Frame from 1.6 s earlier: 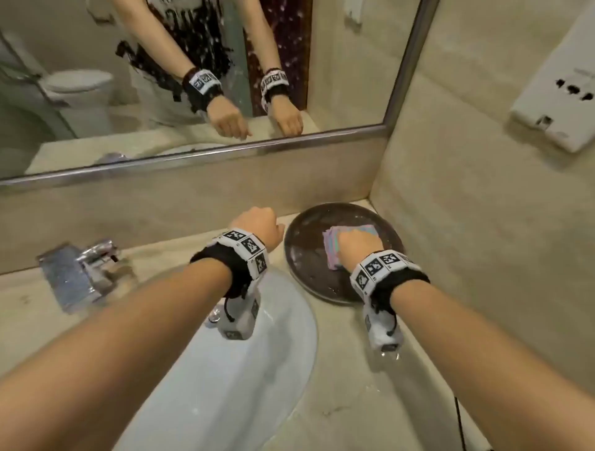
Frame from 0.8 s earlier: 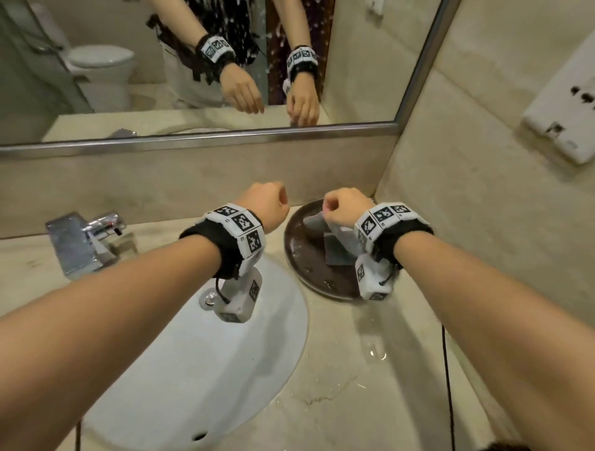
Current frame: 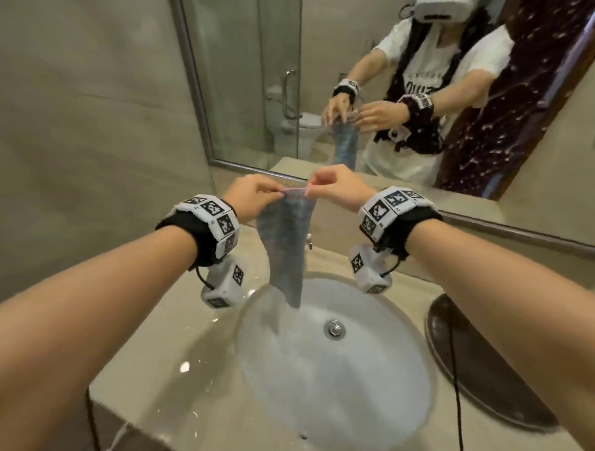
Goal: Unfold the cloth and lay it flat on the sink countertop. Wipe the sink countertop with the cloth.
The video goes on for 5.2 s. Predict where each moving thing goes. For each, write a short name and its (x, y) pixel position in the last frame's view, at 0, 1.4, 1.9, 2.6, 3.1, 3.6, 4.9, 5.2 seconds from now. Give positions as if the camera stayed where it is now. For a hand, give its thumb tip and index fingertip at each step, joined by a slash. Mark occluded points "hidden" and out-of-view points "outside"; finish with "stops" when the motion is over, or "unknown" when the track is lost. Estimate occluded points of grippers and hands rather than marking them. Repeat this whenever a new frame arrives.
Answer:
blue and pink striped cloth: (286, 237) (184, 292) (195, 294) (238, 257) (248, 237) (241, 242) (165, 343) (160, 342)
left hand: (281, 196)/(284, 194) (154, 299)/(147, 297) (167, 269)/(155, 252) (221, 263)/(231, 247) (235, 241)/(244, 228) (228, 249)/(236, 234) (145, 358)/(147, 340) (140, 364)/(144, 335)
right hand: (305, 194)/(306, 195) (214, 286)/(218, 286) (228, 270)/(224, 256) (250, 267)/(259, 252) (256, 249)/(269, 236) (250, 257)/(262, 240) (192, 354)/(194, 327) (188, 351)/(189, 323)

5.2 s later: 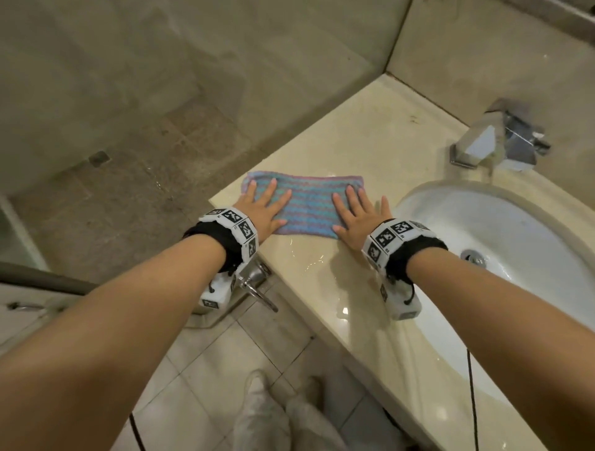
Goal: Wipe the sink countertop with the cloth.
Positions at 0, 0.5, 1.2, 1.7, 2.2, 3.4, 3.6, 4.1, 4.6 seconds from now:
blue and pink striped cloth: (307, 204) (279, 193) (273, 201) (304, 234) (342, 261) outside outside outside outside
left hand: (283, 218)/(287, 189) (256, 217)/(258, 187) (250, 231)/(253, 213) (292, 241)/(300, 210) (326, 283)/(342, 233) outside/(542, 425) outside outside outside
right hand: (333, 224)/(336, 194) (312, 199)/(306, 171) (263, 232)/(289, 180) (304, 277)/(312, 208) (332, 307)/(354, 238) outside/(554, 445) outside outside outside

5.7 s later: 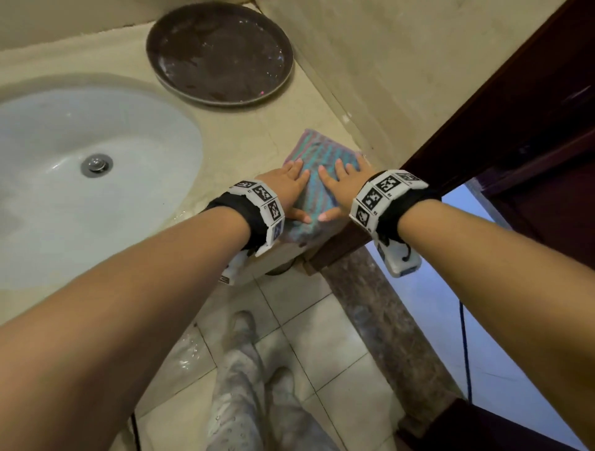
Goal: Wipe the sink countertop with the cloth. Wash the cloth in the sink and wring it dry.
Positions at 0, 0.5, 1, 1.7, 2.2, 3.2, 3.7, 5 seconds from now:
blue and pink striped cloth: (315, 186) (246, 176) (231, 152) (230, 193) (199, 240) (54, 3) (84, 43) (79, 45)
left hand: (310, 219)/(306, 164) (241, 202)/(226, 147) (225, 161)/(211, 110) (222, 215)/(210, 170) (184, 257)/(177, 216) outside (76, 78)/(88, 51) (76, 84)/(80, 54)
right hand: (316, 216)/(321, 164) (253, 194)/(243, 144) (234, 162)/(225, 116) (245, 211)/(229, 174) (213, 237)/(207, 226) outside (110, 58)/(106, 45) (111, 58)/(115, 60)

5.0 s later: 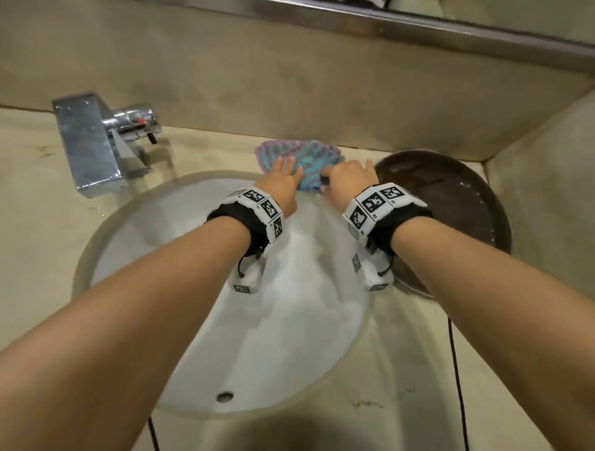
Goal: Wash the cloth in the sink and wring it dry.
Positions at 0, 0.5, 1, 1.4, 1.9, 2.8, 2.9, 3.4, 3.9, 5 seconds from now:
blue and pink striped cloth: (305, 160) (298, 171) (247, 159) (216, 135) (188, 147) (199, 163) (204, 167) (213, 195) (195, 163) outside
left hand: (283, 194)/(299, 162) (282, 207)/(295, 175) (263, 190)/(245, 151) (210, 164)/(203, 142) (182, 113)/(213, 131) (218, 204)/(208, 197) (213, 200)/(204, 200) (192, 190)/(189, 198) (197, 203)/(183, 156) outside
right hand: (325, 184)/(324, 178) (319, 188)/(322, 156) (259, 165)/(250, 149) (230, 151)/(225, 119) (206, 144)/(201, 136) (207, 160)/(199, 137) (210, 161)/(212, 155) (208, 194)/(225, 192) (202, 182)/(208, 145) outside

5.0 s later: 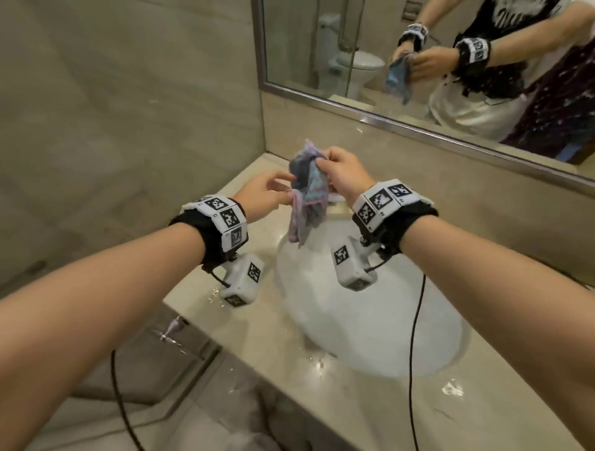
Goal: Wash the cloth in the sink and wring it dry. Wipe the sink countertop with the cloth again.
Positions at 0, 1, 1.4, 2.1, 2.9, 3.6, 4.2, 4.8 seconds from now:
blue and pink striped cloth: (309, 189) (232, 189) (237, 180) (239, 232) (279, 193) (289, 174) (268, 195) (210, 246)
left hand: (293, 194)/(296, 180) (210, 204)/(204, 202) (203, 195)/(210, 188) (216, 241)/(221, 234) (259, 195)/(266, 181) (274, 177)/(279, 164) (246, 202)/(254, 187) (184, 259)/(188, 236)
right hand: (314, 163)/(315, 165) (263, 153)/(259, 155) (283, 183)/(281, 180) (265, 235)/(266, 231) (287, 208)/(305, 193) (294, 187)/(313, 178) (279, 210)/(294, 195) (229, 263)/(241, 238)

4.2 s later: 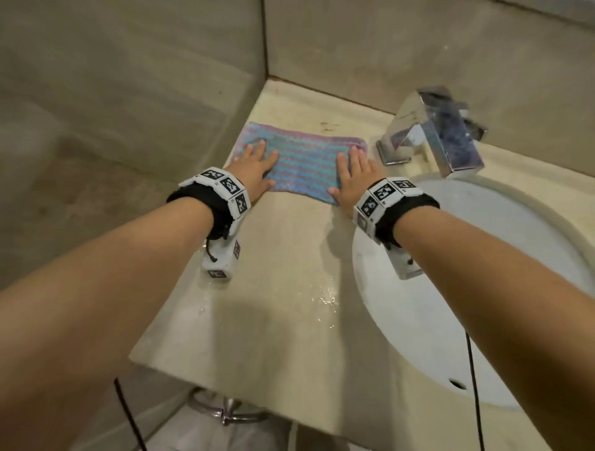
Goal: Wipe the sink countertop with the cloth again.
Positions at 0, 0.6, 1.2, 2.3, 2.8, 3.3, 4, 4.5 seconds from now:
blue and pink striped cloth: (303, 162) (247, 274) (248, 334) (463, 431) outside outside outside outside
left hand: (271, 180)/(273, 149) (214, 305)/(204, 263) (214, 367)/(207, 322) (426, 443)/(424, 388) outside outside outside outside
right hand: (328, 185)/(342, 153) (287, 294)/(290, 249) (293, 359)/(292, 307) outside/(511, 424) outside outside outside outside

